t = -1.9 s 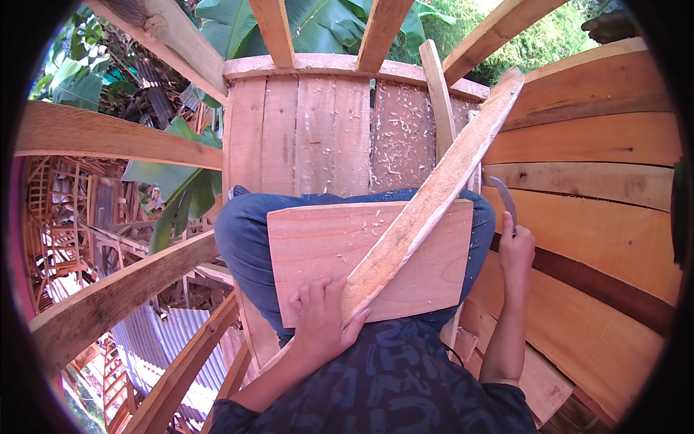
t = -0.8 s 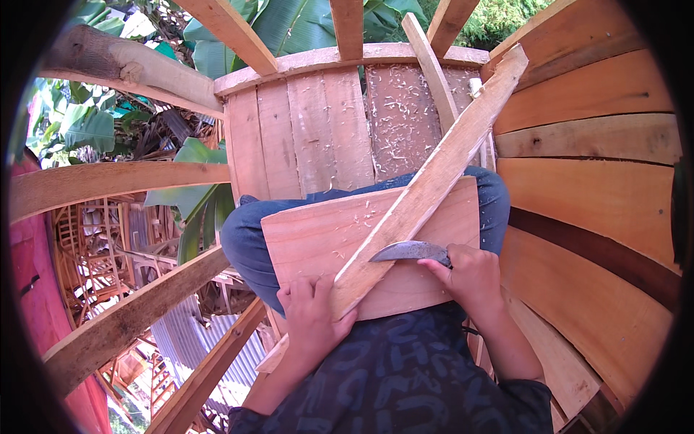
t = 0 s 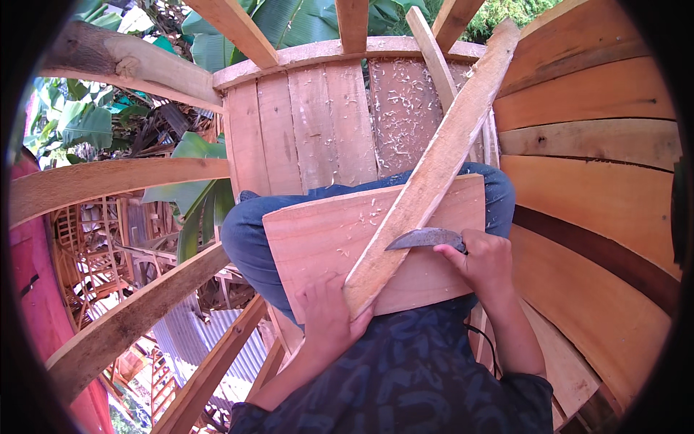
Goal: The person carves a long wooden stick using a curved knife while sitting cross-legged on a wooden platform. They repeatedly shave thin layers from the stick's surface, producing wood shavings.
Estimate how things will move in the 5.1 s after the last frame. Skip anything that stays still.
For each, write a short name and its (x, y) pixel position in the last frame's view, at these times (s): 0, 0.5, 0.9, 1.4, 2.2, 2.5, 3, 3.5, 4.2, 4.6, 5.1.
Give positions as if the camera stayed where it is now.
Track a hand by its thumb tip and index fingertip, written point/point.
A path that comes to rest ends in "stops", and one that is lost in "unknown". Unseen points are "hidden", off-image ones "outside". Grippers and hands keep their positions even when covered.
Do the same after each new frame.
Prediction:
curved knife: (442, 239) (456, 228) (451, 210) (442, 223) (420, 229) (411, 244) (436, 211) (435, 225) (447, 205) (463, 189) (477, 208)
long carved wooden stick: (427, 186) (428, 175) (424, 178) (430, 171) (422, 158) (423, 156) (423, 160) (421, 159) (424, 164) (426, 166) (433, 167)
right hand: (433, 249)/(467, 252) (449, 238)/(476, 251) (441, 222)/(475, 231) (425, 241)/(458, 247) (422, 238)/(452, 241) (420, 241)/(451, 244) (425, 234)/(453, 241) (433, 241)/(461, 244) (431, 232)/(458, 238) (441, 216)/(463, 227) (475, 216)/(488, 235)

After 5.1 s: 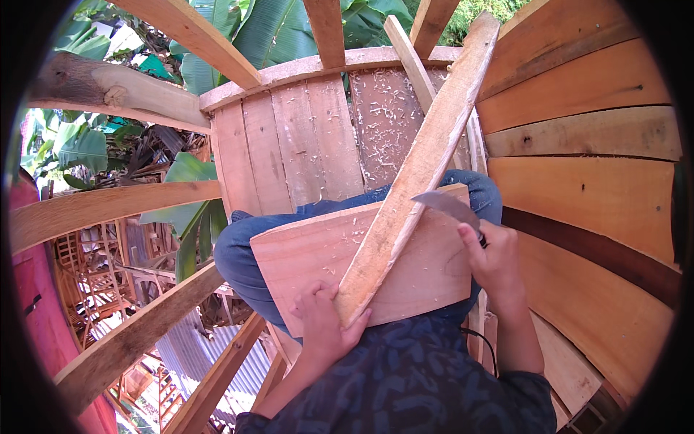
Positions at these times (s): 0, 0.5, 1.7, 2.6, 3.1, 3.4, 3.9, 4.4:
curved knife: (464, 215) (501, 192) (466, 204) (419, 260) (415, 248) (432, 223) (436, 217) (417, 240)
long carved wooden stick: (419, 177) (422, 184) (416, 198) (412, 190) (409, 188) (408, 189) (406, 188) (403, 186)
right hand: (461, 224)/(478, 241) (481, 210)/(501, 237) (450, 211)/(487, 221) (411, 266)/(447, 266) (405, 259)/(437, 261) (417, 246)/(441, 254) (422, 236)/(446, 244) (429, 230)/(452, 236)

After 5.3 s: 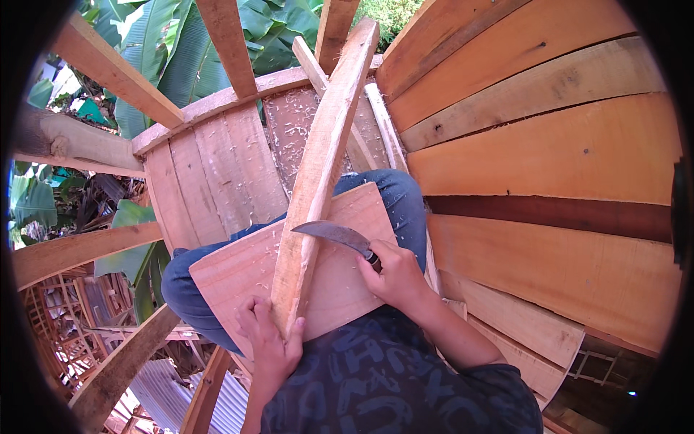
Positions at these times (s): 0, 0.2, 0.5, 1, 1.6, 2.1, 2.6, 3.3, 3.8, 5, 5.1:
curved knife: (354, 241) (369, 244) (419, 261) (518, 239) (535, 214) (560, 214) (526, 218) (544, 233) (532, 231) (478, 235) (480, 232)
long carved wooden stick: (313, 184) (314, 182) (314, 179) (315, 181) (315, 183) (313, 190) (316, 188) (314, 196) (313, 188) (289, 182) (289, 181)
left hand: (300, 324)/(269, 303) (298, 324)/(269, 302) (298, 322)/(269, 301) (299, 321)/(269, 300) (300, 323)/(269, 300) (297, 323)/(270, 303) (299, 324)/(268, 301) (300, 326)/(268, 302) (294, 325)/(266, 302) (279, 319)/(256, 301) (279, 320)/(256, 301)
right hand: (358, 257)/(369, 253) (375, 267)/(384, 259) (431, 287)/(438, 273) (522, 259)/(533, 256) (538, 231)/(551, 236) (562, 232)/(572, 239) (530, 233)/(544, 238) (550, 251)/(564, 257) (537, 249)/(550, 256) (469, 247)/(453, 260) (470, 244)/(453, 257)

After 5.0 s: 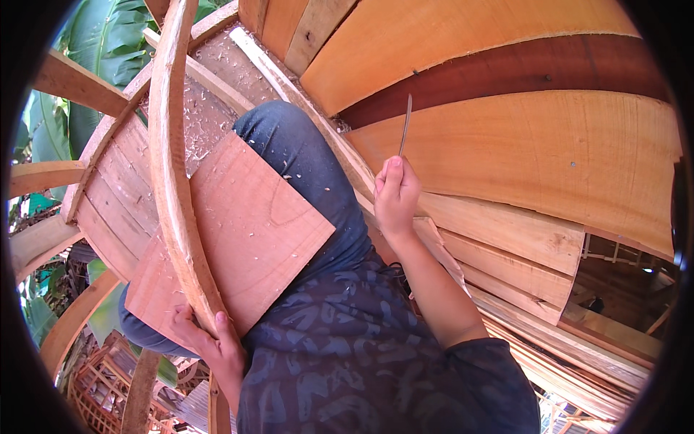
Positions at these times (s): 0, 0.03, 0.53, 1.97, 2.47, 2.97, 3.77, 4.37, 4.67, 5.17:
curved knife: (403, 139) (405, 135) (399, 116) (392, 131) (394, 119) (392, 116) (392, 114) (395, 113) (397, 113) (401, 113)
long carved wooden stick: (169, 174) (169, 173) (171, 167) (179, 158) stops
right hand: (396, 157)/(383, 178) (396, 153)/(383, 175) (388, 131)/(372, 154) (396, 139)/(369, 162) (399, 125)/(371, 151) (398, 121)/(371, 146) (398, 120)/(370, 145) (400, 118)/(373, 144) (402, 117)/(377, 146) (408, 118)/(386, 149)

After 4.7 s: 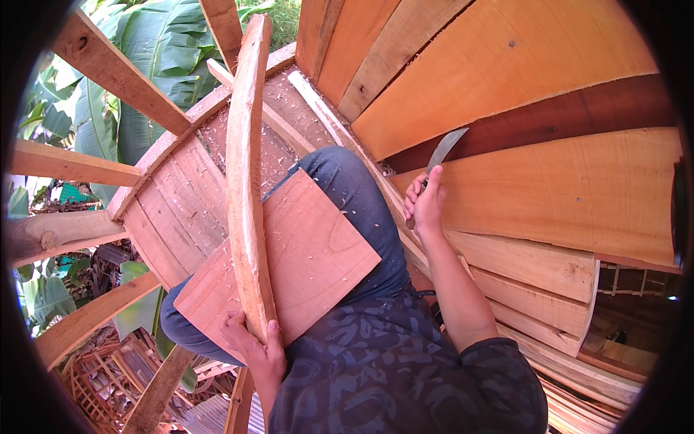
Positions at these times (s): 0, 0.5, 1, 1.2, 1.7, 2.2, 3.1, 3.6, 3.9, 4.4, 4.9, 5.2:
curved knife: (436, 161) (439, 161) (437, 161) (436, 162) (437, 177) (439, 199) (430, 219) (405, 203) (347, 194) (307, 218) (317, 210) (296, 221)
long carved wooden stick: (244, 182) (245, 182) (244, 183) (244, 182) (245, 183) hidden hidden (257, 186) (267, 182) (274, 183) (276, 181) (268, 187)
right hand: (440, 165)/(418, 189) (444, 165)/(426, 193) (443, 164)/(425, 192) (443, 164)/(422, 193) (442, 179)/(419, 205) (445, 203)/(422, 227) (439, 209)/(440, 258) (409, 190)/(417, 243) (345, 212)/(365, 228) (303, 230)/(339, 218) (311, 221)/(352, 213) (292, 228)/(328, 209)

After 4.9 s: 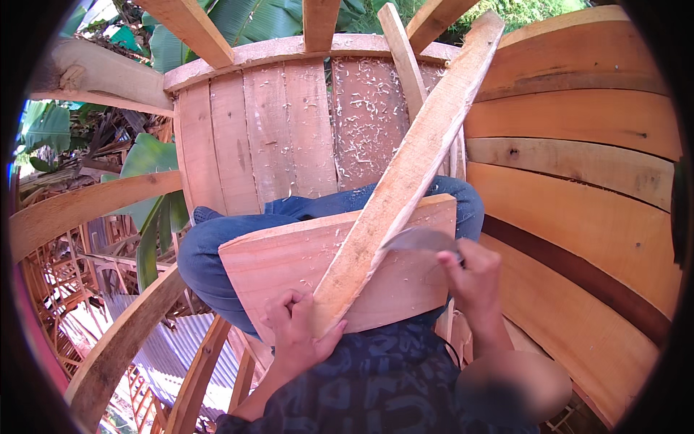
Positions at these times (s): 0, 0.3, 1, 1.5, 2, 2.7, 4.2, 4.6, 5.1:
curved knife: (439, 242) (409, 235) (505, 173) (391, 243) (371, 279) (382, 276) (435, 227) (378, 290) (395, 292)
long carved wooden stick: (403, 179) (393, 180) (361, 188) (364, 190) (371, 192) (387, 188) (374, 203) (380, 209) (395, 214)
left hand: (341, 325)/(311, 297) (336, 325)/(308, 295) (321, 340)/(287, 321) (323, 335)/(288, 320) (326, 338)/(289, 319) (327, 339)/(291, 313) (329, 334)/(293, 312) stops
right hand: (435, 252)/(463, 261) (405, 242)/(442, 243) (497, 187)/(502, 210) (397, 250)/(434, 253) (374, 287)/(411, 284) (382, 287)/(421, 285) (438, 237)/(460, 249) (384, 299)/(418, 304) (403, 298)/(432, 304)

